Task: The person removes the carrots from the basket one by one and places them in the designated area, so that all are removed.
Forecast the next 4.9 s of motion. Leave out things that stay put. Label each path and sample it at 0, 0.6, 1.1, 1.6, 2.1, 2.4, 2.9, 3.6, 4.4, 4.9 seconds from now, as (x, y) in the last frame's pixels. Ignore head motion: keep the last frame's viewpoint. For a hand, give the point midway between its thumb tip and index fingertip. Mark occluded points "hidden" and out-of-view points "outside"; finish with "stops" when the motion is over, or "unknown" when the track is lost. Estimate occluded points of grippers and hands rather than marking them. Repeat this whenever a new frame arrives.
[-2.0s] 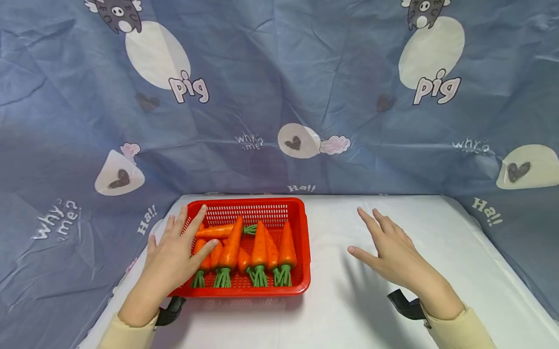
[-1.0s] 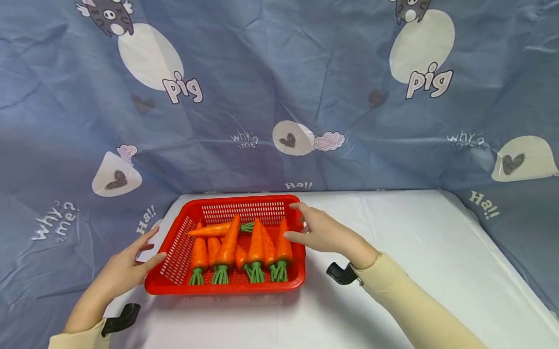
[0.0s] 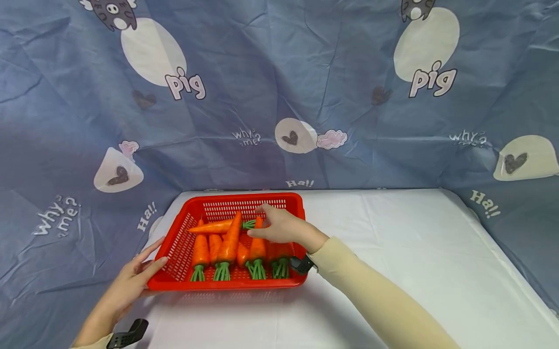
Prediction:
orange toy carrot with green top: (230, 243) (230, 243) (230, 243) (228, 244) (224, 244) (222, 243) (220, 243) (223, 233) (260, 201) (285, 195)
left hand: (159, 248) (156, 250) (156, 255) stops
right hand: (246, 222) (234, 228) (228, 233) (222, 244) (218, 239) (218, 233) (213, 236) (217, 225) (254, 195) (279, 189)

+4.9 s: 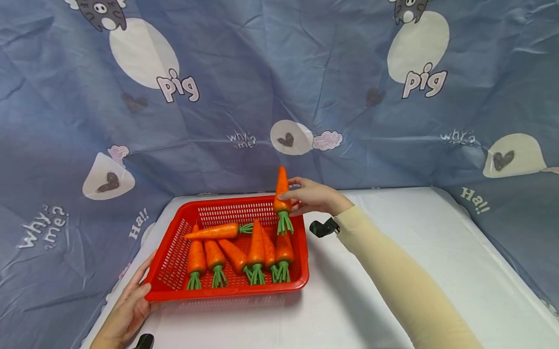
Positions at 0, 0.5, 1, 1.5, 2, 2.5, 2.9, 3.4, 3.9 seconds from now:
orange toy carrot with green top: (282, 197) (303, 196) (314, 206) (325, 221) (336, 231) (337, 233) (337, 232) (333, 228) (336, 227)
right hand: (276, 191) (298, 191) (308, 203) (319, 217) (328, 227) (329, 230) (329, 229) (327, 225) (330, 223)

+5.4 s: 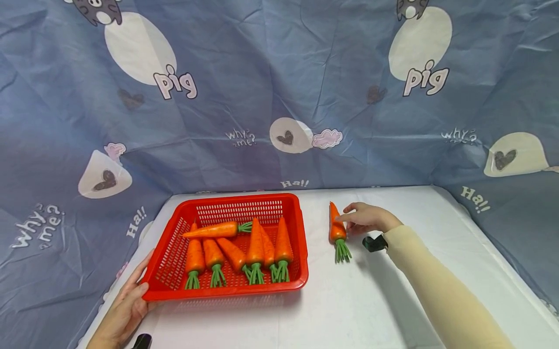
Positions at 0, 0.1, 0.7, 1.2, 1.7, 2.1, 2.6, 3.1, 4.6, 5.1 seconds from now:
right hand: (334, 217) (335, 215) (327, 201) (315, 195) (298, 194) (284, 196) (266, 204) (253, 213) (245, 237) (245, 240)

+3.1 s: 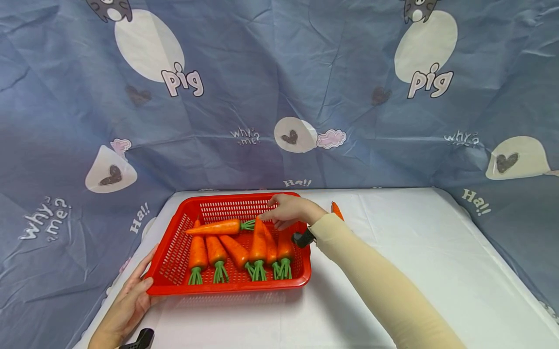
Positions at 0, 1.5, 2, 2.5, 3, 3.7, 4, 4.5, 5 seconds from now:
orange toy carrot with green top: (259, 245) (259, 245) (258, 246) (259, 244) (257, 243) (256, 240) (257, 236) (261, 226) (271, 216)
right hand: (257, 211) (249, 235) (249, 238) (252, 238) (249, 235) (249, 228) (248, 224) (253, 213) (264, 203)

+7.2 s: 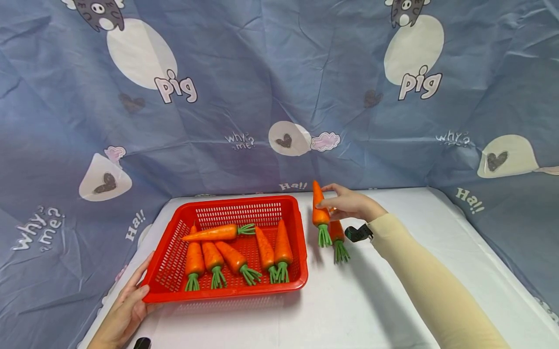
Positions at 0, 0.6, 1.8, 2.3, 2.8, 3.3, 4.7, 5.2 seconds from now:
orange toy carrot with green top: (320, 210) (334, 213) (343, 217) (351, 214) (350, 222) (348, 225) stops
right hand: (313, 199) (326, 203) (337, 207) (343, 204) (342, 212) (340, 216) stops

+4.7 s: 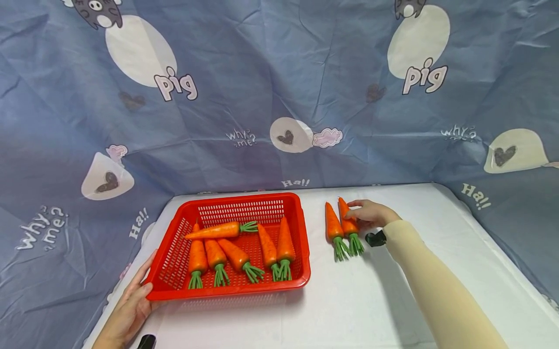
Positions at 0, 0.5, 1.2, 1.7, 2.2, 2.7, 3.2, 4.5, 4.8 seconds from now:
right hand: (340, 211) (341, 214) (344, 216) (348, 214) (347, 203) (324, 192) (295, 190) (214, 216) (210, 215)

